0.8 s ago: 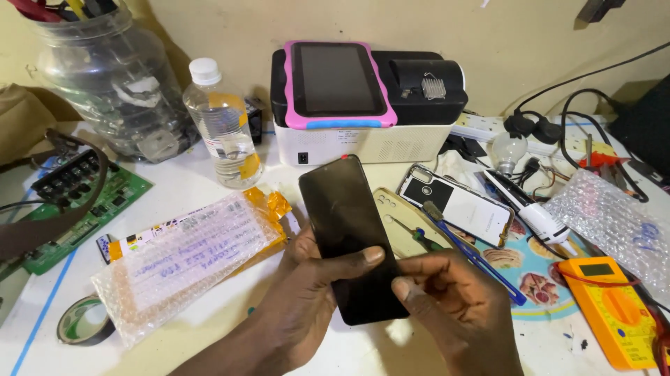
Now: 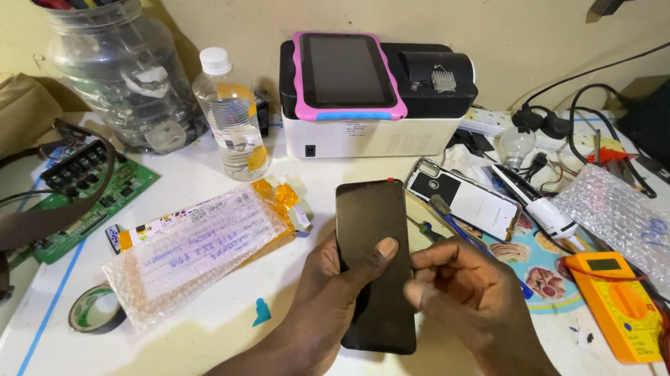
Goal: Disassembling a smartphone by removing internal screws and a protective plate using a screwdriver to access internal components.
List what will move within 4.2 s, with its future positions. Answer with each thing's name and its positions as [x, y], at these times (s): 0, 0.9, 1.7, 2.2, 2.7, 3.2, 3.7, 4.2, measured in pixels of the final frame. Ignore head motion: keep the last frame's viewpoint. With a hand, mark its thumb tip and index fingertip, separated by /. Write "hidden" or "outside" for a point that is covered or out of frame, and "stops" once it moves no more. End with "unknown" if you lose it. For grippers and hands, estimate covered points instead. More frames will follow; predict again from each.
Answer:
black Tecno smartphone: [376, 266] [391, 287] [391, 286] [390, 288] [390, 290] [389, 290] [384, 294] [385, 295]
left hand: [393, 243]/[392, 236] [430, 313]/[414, 242] [438, 312]/[413, 222] [438, 313]/[408, 227] [439, 315]/[409, 224] [432, 311]/[400, 235] [426, 315]/[393, 247] [425, 320]/[394, 247]
right hand: [413, 281]/[413, 272] [430, 278]/[425, 287] [426, 287]/[426, 299] [425, 288]/[427, 298] [425, 291]/[429, 300] [429, 286]/[433, 293] stops

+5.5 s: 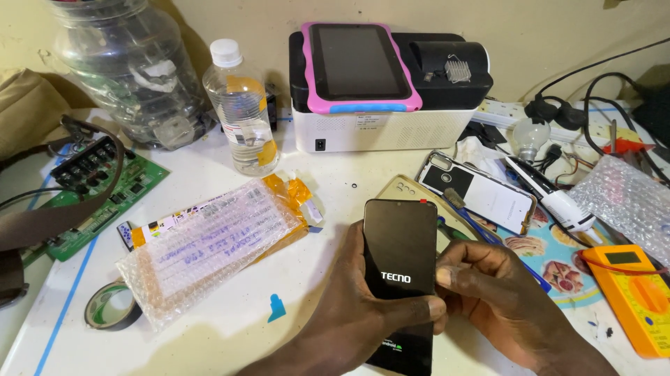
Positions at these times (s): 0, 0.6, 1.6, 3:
black Tecno smartphone: [400, 285] [428, 306] [416, 304] [399, 291]
left hand: [443, 303]/[407, 239] [407, 251]/[425, 252] [398, 246]/[399, 291] [389, 232]/[384, 262]
right hand: [440, 271]/[447, 284] [456, 241]/[448, 226] [446, 243]/[436, 238] [494, 211]/[473, 218]

